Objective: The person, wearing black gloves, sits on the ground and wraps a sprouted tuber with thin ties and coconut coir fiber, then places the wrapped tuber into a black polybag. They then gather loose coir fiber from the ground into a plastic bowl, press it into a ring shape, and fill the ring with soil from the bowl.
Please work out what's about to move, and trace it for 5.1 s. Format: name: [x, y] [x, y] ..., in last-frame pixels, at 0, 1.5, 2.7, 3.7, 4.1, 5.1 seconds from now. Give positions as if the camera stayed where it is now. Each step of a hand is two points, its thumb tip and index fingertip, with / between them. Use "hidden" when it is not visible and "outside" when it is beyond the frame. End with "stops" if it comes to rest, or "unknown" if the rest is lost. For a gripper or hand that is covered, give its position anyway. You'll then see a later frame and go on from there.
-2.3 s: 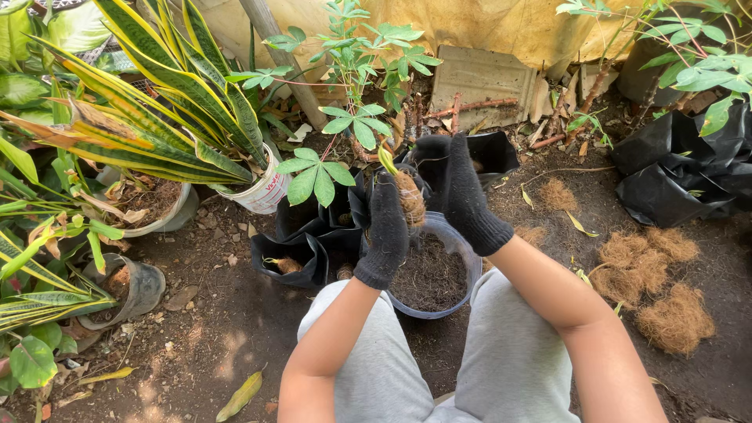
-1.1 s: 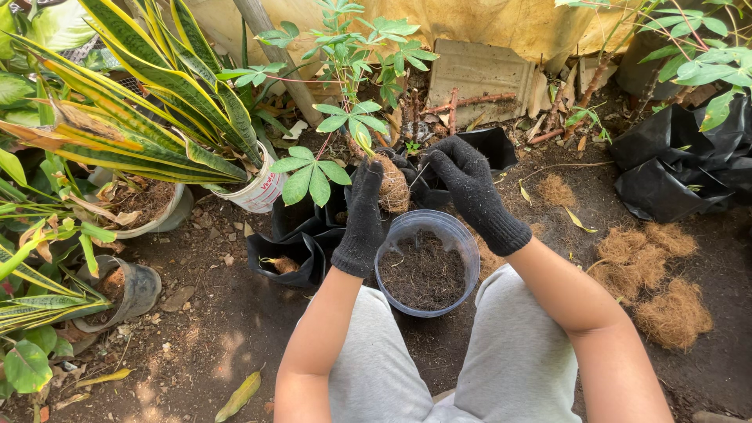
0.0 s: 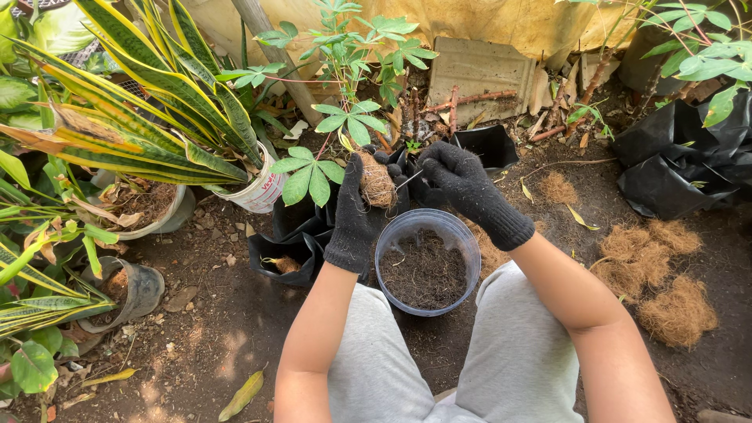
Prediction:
sprouted tuber wrapped in coir fiber: [376, 182] [365, 180] [400, 186] [406, 188] [396, 186] [381, 183]
left hand: [352, 159]/[371, 151] [336, 163]/[360, 163] [378, 165]/[401, 163] [403, 190]/[403, 159] [383, 186]/[395, 152] [360, 178]/[373, 153]
right hand: [423, 164]/[424, 170] [407, 184]/[408, 194] [425, 162]/[416, 144] [420, 169]/[419, 166] [432, 157]/[426, 161] [426, 163]/[426, 160]

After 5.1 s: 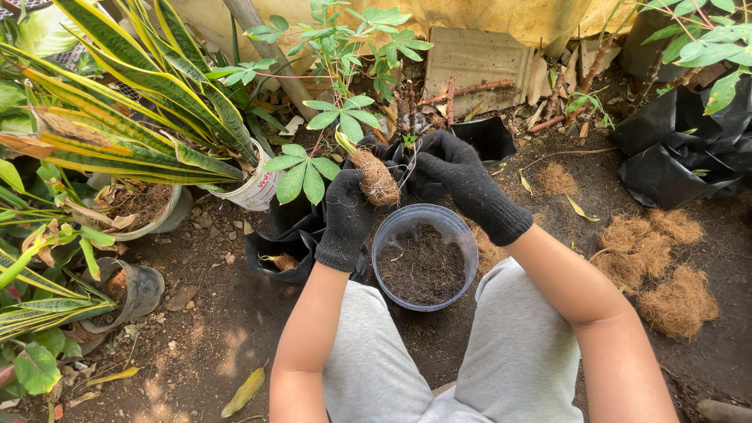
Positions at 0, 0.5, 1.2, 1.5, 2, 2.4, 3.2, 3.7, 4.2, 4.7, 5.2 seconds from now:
sprouted tuber wrapped in coir fiber: [376, 179] [373, 178] [386, 188] [377, 189] [397, 256] [405, 258] [395, 248] stops
thin white tie string: [407, 174] [404, 182] [415, 190] [397, 189] [419, 257] [425, 253] [417, 246] [417, 247] [415, 240] [416, 237] [416, 245]
left hand: [355, 174]/[368, 148] [353, 169]/[373, 153] [398, 184]/[391, 168] [386, 180]/[381, 160] [408, 253]/[406, 224] [418, 259]/[413, 233] [406, 248]/[405, 224] [405, 245]/[401, 219] [411, 247]/[404, 218] [414, 250]/[406, 223] [412, 252]/[408, 234]
right hand: [421, 158]/[421, 155] [420, 160]/[419, 145] [425, 155]/[423, 147] [408, 198]/[405, 183] [432, 249]/[430, 241] [440, 252]/[436, 244] [431, 244]/[427, 234] [429, 248]/[419, 231] [427, 248]/[420, 234] [431, 242]/[430, 236] [426, 250]/[421, 241]

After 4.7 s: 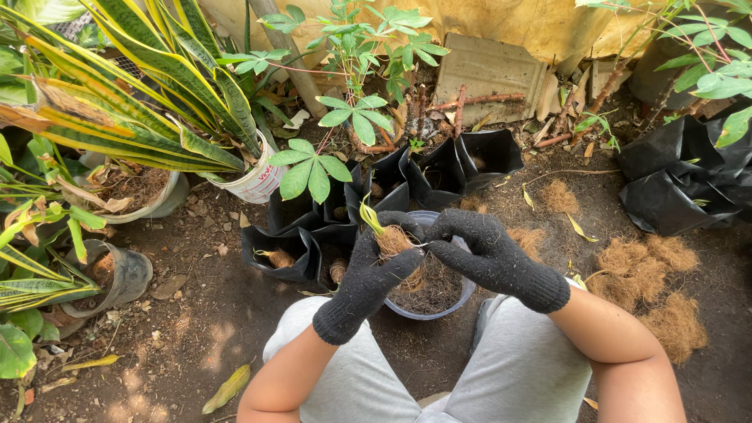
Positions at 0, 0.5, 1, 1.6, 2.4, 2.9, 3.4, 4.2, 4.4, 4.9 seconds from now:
sprouted tuber wrapped in coir fiber: [397, 249] [395, 251] [392, 250] [397, 249] [393, 252] [395, 253] [389, 250] [375, 241] [377, 237] [372, 226]
left hand: [417, 259]/[411, 230] [414, 260]/[412, 241] [407, 255]/[406, 236] [417, 258]/[414, 236] [413, 259]/[410, 238] [416, 263]/[415, 244] [410, 257]/[407, 239] [376, 226]/[380, 214] [366, 213]/[381, 207] [360, 204]/[369, 201]
right hand: [434, 251]/[433, 245] [430, 260]/[424, 250] [430, 261]/[424, 249] [430, 257]/[428, 244] [430, 259]/[428, 250] [429, 262]/[429, 252] [426, 252]/[424, 238] [440, 246]/[435, 246] [438, 245]/[434, 239] [463, 229]/[449, 213]

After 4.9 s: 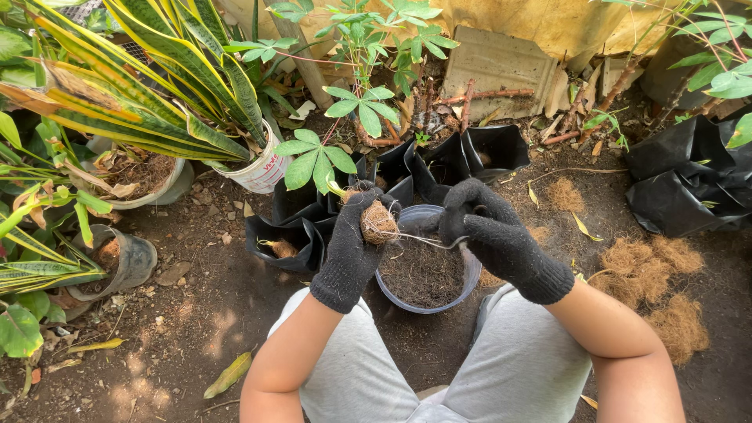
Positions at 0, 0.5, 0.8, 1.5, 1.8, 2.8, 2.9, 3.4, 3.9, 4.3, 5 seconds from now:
sprouted tuber wrapped in coir fiber: [375, 219] [382, 222] [391, 225] [388, 219] [396, 217] [417, 210] [417, 209] [420, 209] [416, 210] [427, 210] [439, 184]
thin white tie string: [425, 240] [419, 235] [426, 238] [398, 248] [400, 247] [418, 216] [419, 217] [414, 215] [414, 202] [420, 198] [430, 189]
left hand: [364, 196]/[373, 193] [374, 200]/[381, 196] [384, 202]/[391, 197] [378, 198]/[387, 195] [386, 196]/[404, 192] [401, 202]/[415, 200] [404, 202]/[415, 200] [398, 198]/[416, 198] [385, 191]/[417, 188] [391, 195]/[421, 190] [383, 185]/[367, 153]
right hand: [466, 223]/[453, 207] [445, 246]/[447, 201] [449, 246]/[439, 246] [412, 283]/[410, 214] [404, 275]/[401, 204] [414, 246]/[425, 168] [415, 245]/[427, 170] [415, 239]/[423, 171] [415, 240]/[422, 165] [414, 238]/[424, 163] [430, 199]/[430, 156]

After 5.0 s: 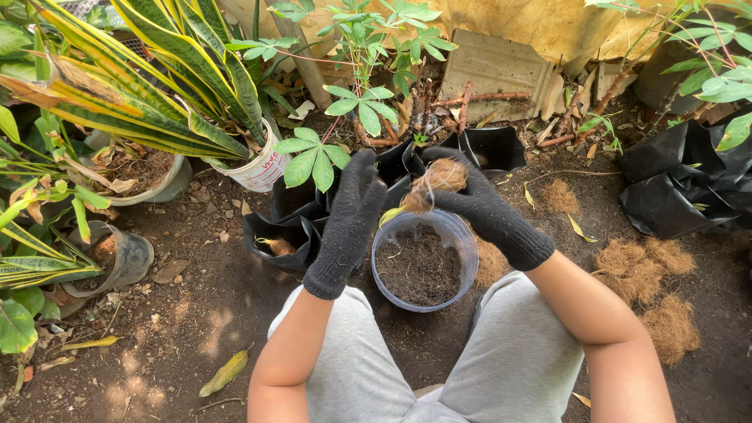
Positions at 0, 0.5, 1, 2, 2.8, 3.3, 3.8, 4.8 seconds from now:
sprouted tuber wrapped in coir fiber: [437, 183] [427, 196] [398, 184] [391, 169] [394, 182] [399, 179] [409, 180] [416, 187]
thin white tie string: [429, 188] [427, 195] [401, 182] [396, 164] [434, 190] [444, 176] [449, 165] [425, 180]
left hand: [383, 183]/[367, 152] [420, 203]/[416, 176] [399, 178]/[405, 166] [381, 160]/[391, 153] [411, 190]/[399, 163] [423, 190]/[402, 161] [429, 192]/[410, 162] [434, 201]/[418, 169]
right hand: [429, 198]/[429, 155] [414, 218]/[423, 162] [413, 224]/[426, 168] [430, 188]/[439, 183] [453, 182]/[462, 187] [524, 134]/[480, 179] [516, 141]/[450, 152] [429, 188]/[427, 172]

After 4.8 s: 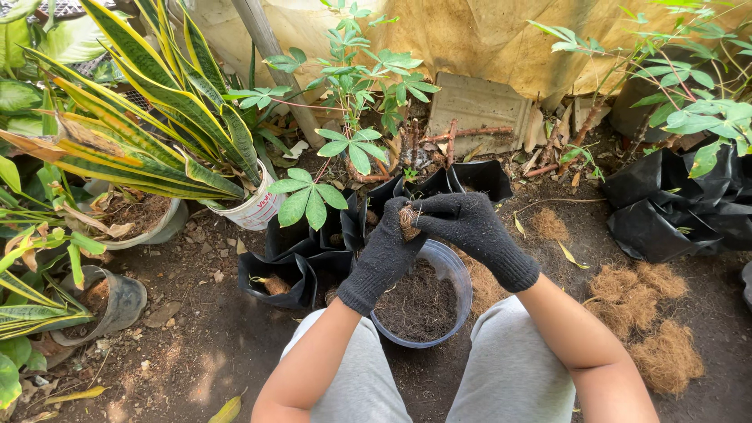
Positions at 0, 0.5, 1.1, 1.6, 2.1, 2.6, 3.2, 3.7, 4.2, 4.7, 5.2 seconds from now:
sprouted tuber wrapped in coir fiber: [408, 222] [412, 227] [415, 242] [410, 247] [405, 244] [408, 251] [408, 251] [404, 251] [407, 258] [404, 262] [411, 269]
thin white tie string: [416, 215] [417, 220] [417, 237] [421, 240] [416, 230] [417, 240] [415, 232] hidden hidden hidden hidden
left hand: [425, 234]/[409, 205] [429, 240]/[412, 197] [426, 256]/[416, 209] [420, 260]/[410, 209] [405, 231]/[415, 212] [414, 241]/[422, 224] [411, 232]/[428, 224] [410, 235]/[423, 219] [410, 242]/[423, 236] [414, 253]/[421, 238] [414, 257]/[429, 238]
right hand: [419, 223]/[417, 207] [420, 229]/[419, 215] [421, 247]/[421, 232] [411, 251]/[413, 232] [420, 239]/[418, 221] [422, 253]/[418, 231] [423, 244]/[417, 225] [417, 244]/[411, 222] [423, 253]/[414, 228] [421, 265]/[416, 245] [428, 271]/[415, 246]

